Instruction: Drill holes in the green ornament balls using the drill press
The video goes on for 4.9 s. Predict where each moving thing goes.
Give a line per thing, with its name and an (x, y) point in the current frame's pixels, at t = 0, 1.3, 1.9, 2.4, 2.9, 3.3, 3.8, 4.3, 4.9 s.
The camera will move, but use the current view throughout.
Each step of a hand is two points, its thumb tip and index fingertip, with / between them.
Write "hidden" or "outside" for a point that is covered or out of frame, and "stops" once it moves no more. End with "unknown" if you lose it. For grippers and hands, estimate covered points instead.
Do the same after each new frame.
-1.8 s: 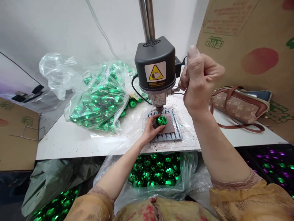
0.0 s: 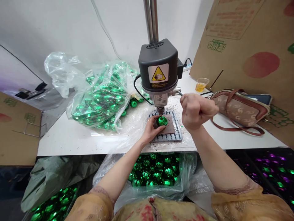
drill press feed lever: (182, 96) (181, 87) (183, 85) (184, 86) (185, 86) (182, 90) (181, 93) stops
green faceted ornament ball: (134, 103) (132, 103) (143, 113) (158, 120) (163, 120) stops
left hand: (165, 126)/(160, 117) (134, 109)/(137, 103) (138, 109)/(141, 106) (160, 122)/(156, 115) (165, 125)/(161, 116) stops
right hand: (187, 94)/(191, 111) (189, 46)/(187, 77) (190, 43)/(187, 78) (195, 40)/(189, 75) (194, 44)/(188, 76) (197, 63)/(191, 93) (192, 88)/(194, 107) (188, 97)/(195, 111) (188, 94)/(190, 111)

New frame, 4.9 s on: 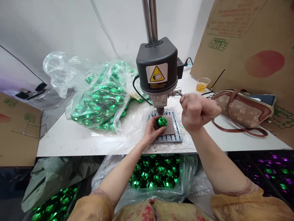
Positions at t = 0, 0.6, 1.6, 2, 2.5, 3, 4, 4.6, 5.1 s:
drill press feed lever: (182, 96) (181, 94) (181, 88) (180, 90) (184, 91) (184, 92) (182, 95) (182, 96) (182, 93)
green faceted ornament ball: (162, 123) (148, 170) hidden hidden hidden hidden hidden hidden hidden
green faceted ornament ball: hidden hidden hidden (136, 110) (154, 122) (158, 122) (162, 123) stops
left hand: (167, 126)/(161, 117) (153, 182)/(158, 169) unknown
right hand: (189, 95)/(191, 112) (195, 65)/(193, 89) (193, 63)/(192, 92) (194, 61)/(191, 93) (196, 60)/(190, 92) (197, 62)/(190, 93) (194, 89)/(194, 108) (189, 99)/(194, 114) (192, 79)/(189, 103)

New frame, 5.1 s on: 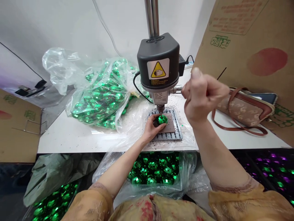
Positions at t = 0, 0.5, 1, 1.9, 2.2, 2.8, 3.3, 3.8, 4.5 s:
green faceted ornament ball: (162, 120) (144, 168) hidden hidden hidden hidden hidden hidden hidden
green faceted ornament ball: hidden hidden hidden (126, 107) (141, 111) (157, 118) (162, 120) stops
left hand: (166, 122)/(161, 115) (150, 176)/(151, 166) (154, 185)/(153, 178) (128, 113)/(130, 109) (139, 107)/(141, 103) (159, 118)/(157, 112) (166, 123)/(161, 114) stops
right hand: (194, 74)/(190, 99) (199, 59)/(194, 83) (199, 54)/(191, 85) (197, 55)/(191, 88) (199, 55)/(193, 88) (202, 55)/(193, 87) (200, 55)/(194, 87) (199, 77)/(194, 101) (192, 93)/(196, 109)

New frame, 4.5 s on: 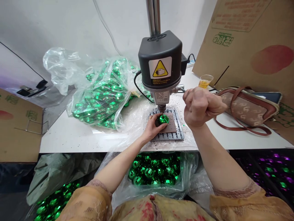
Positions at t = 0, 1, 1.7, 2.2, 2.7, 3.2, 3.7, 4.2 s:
drill press feed lever: (186, 92) (186, 91) (182, 89) (182, 87) (183, 86) (186, 88) stops
green faceted ornament ball: (163, 120) (157, 127) hidden hidden hidden hidden hidden hidden
green faceted ornament ball: hidden hidden hidden (128, 103) (141, 110) (158, 118) (161, 119) (163, 120)
left hand: (167, 124)/(163, 114) (161, 131)/(157, 123) (144, 164)/(147, 160) (132, 109)/(133, 108) (139, 106)/(142, 103) (160, 119)/(157, 113) (165, 123)/(161, 114) (167, 125)/(162, 115)
right hand: (194, 93)/(198, 110) (201, 56)/(196, 83) (201, 57)/(193, 85) (201, 57)/(196, 88) (199, 54)/(195, 87) (204, 54)/(198, 87) (206, 54)/(197, 87) (203, 67)/(197, 96)

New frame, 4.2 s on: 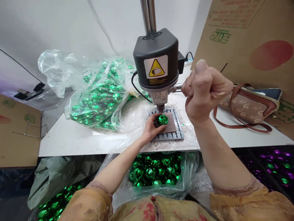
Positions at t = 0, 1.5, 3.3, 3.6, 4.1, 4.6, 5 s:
drill press feed lever: (183, 88) (183, 89) (181, 82) (181, 83) (183, 86) stops
green faceted ornament ball: hidden hidden (131, 100) (136, 105) (155, 122) (158, 120) (160, 120)
left hand: (166, 125)/(161, 115) (166, 124)/(161, 115) (137, 97)/(135, 96) (134, 102)/(137, 100) (159, 127)/(155, 116) (162, 124)/(159, 115) (163, 124)/(160, 115)
right hand: (200, 65)/(195, 95) (193, 56)/(188, 89) (195, 51)/(197, 86) (198, 51)/(195, 88) (198, 51)/(194, 88) (200, 52)/(194, 87) (200, 54)/(194, 87)

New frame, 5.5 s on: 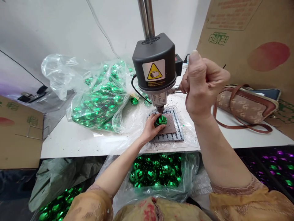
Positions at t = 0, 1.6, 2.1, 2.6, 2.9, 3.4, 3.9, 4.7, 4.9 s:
drill press feed lever: (181, 87) (181, 94) (179, 91) (180, 92) (178, 90) (177, 86) (181, 88) stops
green faceted ornament ball: (161, 121) (163, 121) (160, 123) (158, 178) hidden hidden hidden hidden hidden
green faceted ornament ball: (135, 101) (135, 101) (135, 101) (135, 101) (135, 101) (134, 101) (155, 123) (161, 120) (162, 121)
left hand: (166, 125)/(163, 114) (167, 125)/(161, 116) (165, 126)/(158, 118) (165, 190)/(172, 181) (141, 129)/(147, 129) (139, 102)/(137, 100) (154, 124)/(149, 117) (166, 124)/(159, 116) (168, 125)/(161, 116)
right hand: (192, 54)/(192, 86) (188, 99)/(197, 113) (193, 62)/(191, 86) (191, 55)/(192, 79) (192, 58)/(189, 86) (192, 56)/(192, 89) (194, 58)/(193, 88) (196, 54)/(193, 89) (196, 57)/(192, 89)

